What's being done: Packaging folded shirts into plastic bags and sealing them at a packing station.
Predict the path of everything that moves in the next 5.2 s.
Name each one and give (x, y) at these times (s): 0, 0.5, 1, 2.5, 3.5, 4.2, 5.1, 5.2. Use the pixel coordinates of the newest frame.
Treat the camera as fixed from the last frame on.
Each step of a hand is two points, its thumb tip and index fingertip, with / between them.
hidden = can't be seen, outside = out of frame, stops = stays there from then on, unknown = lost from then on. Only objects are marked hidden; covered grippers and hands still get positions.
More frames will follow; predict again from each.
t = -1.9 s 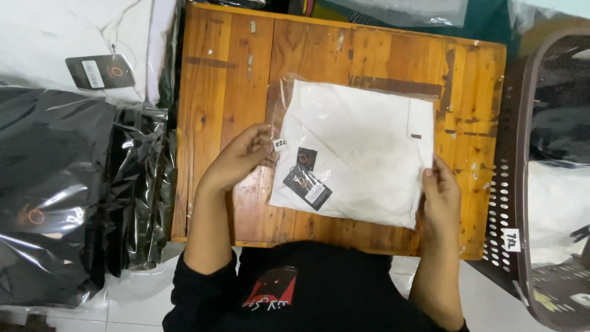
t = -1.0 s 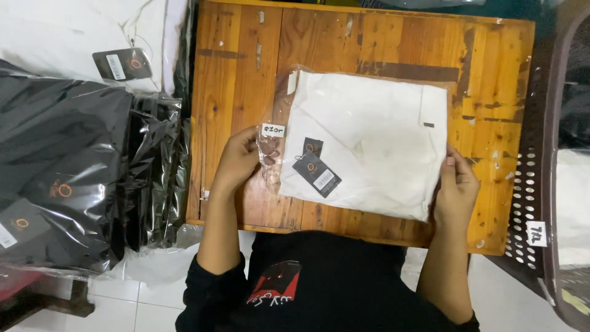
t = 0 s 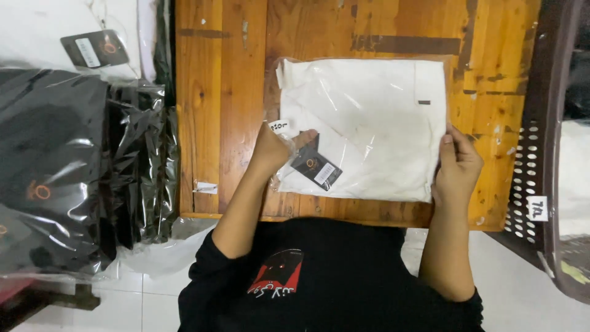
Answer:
folded white shirt with hang tags: (361, 129) (336, 125) (296, 121) (285, 122) stops
clear plastic bag: (359, 129) (346, 125) (369, 119) (418, 110) (403, 108) (411, 107) (387, 111) (386, 115)
white size sticker with bold lettering: (279, 125) (258, 127) (287, 120) (339, 118) (338, 124) (340, 128) (333, 121) (333, 121)
left hand: (318, 131)/(303, 118) (277, 128)/(265, 113) (227, 120)/(220, 113) (329, 125)/(332, 119) (333, 137)/(336, 129) (336, 143)/(339, 132) (193, 197)/(197, 180) (200, 201)/(193, 177)
right hand: (447, 136)/(449, 122) (443, 129)/(448, 118) (474, 112)/(471, 106) (385, 140)/(393, 124) (340, 129)/(338, 126) (342, 133)/(343, 130) (342, 126)/(343, 122) (340, 126)/(342, 121)

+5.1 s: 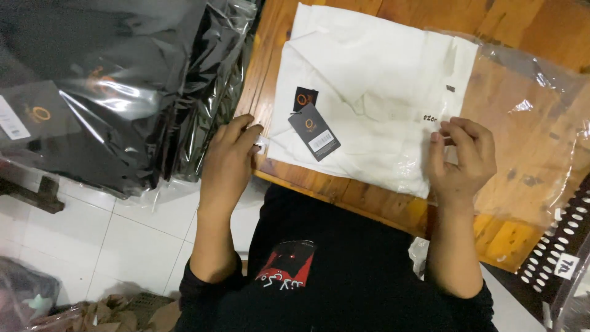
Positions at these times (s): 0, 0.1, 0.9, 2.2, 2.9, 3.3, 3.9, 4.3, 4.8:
white handwritten label with clear tape: (262, 143) (257, 145) (264, 181) outside outside outside outside hidden hidden
left hand: (246, 148)/(258, 130) (250, 154)/(253, 125) (263, 177)/(271, 170) outside outside outside (46, 153)/outside (334, 139)/(320, 95) (414, 151)/(388, 115)
right hand: (443, 129)/(445, 124) (443, 129)/(446, 123) (334, 155)/(324, 137) (31, 23)/(28, 28) outside (104, 17)/outside (442, 123)/(450, 110) (430, 166)/(455, 139) (446, 166)/(455, 154)

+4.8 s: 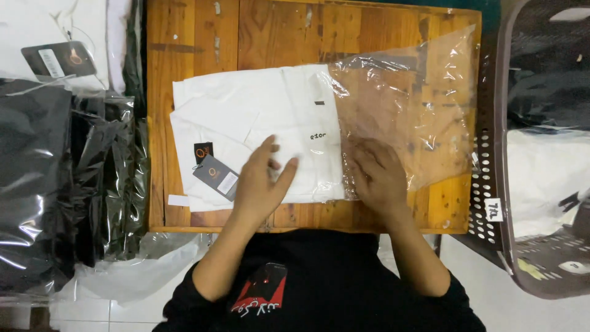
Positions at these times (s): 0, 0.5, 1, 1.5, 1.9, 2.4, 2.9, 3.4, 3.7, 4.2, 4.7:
left hand: (298, 162)/(274, 140) (311, 153)/(309, 132) (306, 155)/(301, 128) (308, 154)/(306, 129) (308, 155)/(307, 131) (308, 154)/(307, 131) (307, 154)/(306, 131) (309, 153)/(309, 132) (308, 155)/(309, 134) (309, 155)/(310, 136) (310, 150)/(313, 143)
right hand: (347, 163)/(348, 151) (322, 145)/(317, 139) (313, 150)/(313, 144) (314, 149)/(313, 146) (316, 148)/(317, 147) (315, 146)/(319, 146) (314, 148)/(314, 144) (318, 145)/(318, 146) (318, 144)/(320, 146) (321, 143)/(322, 146) (322, 149)/(322, 141)

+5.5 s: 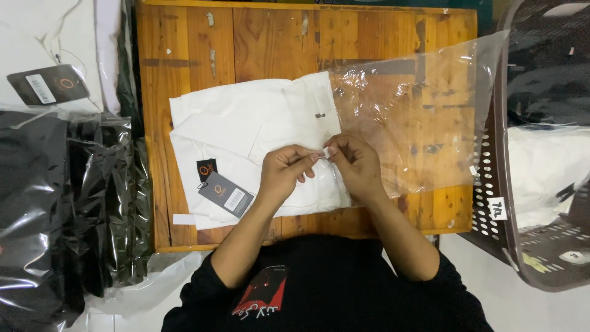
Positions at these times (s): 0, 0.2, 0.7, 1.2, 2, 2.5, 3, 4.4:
clear plastic bag: (392, 127) (393, 127) (392, 128) (392, 130) (391, 134) (391, 137) (388, 141) (383, 129)
white size sticker with bold lettering: (327, 152) (329, 150) (329, 148) (329, 146) (331, 144) (331, 143) (346, 138) hidden
left hand: (315, 158)/(316, 154) (314, 158)/(316, 154) (314, 157)/(312, 158) (311, 156)/(310, 159) (309, 157)/(306, 162) (304, 156)/(300, 162) (306, 154)/(296, 160) (290, 144)/(290, 135)
right hand: (333, 145)/(331, 151) (335, 144)/(334, 149) (339, 139)/(336, 143) (340, 134)/(337, 138) (345, 134)/(338, 137) (346, 134)/(339, 137) (360, 130)/(350, 134) (467, 211)/(463, 168)

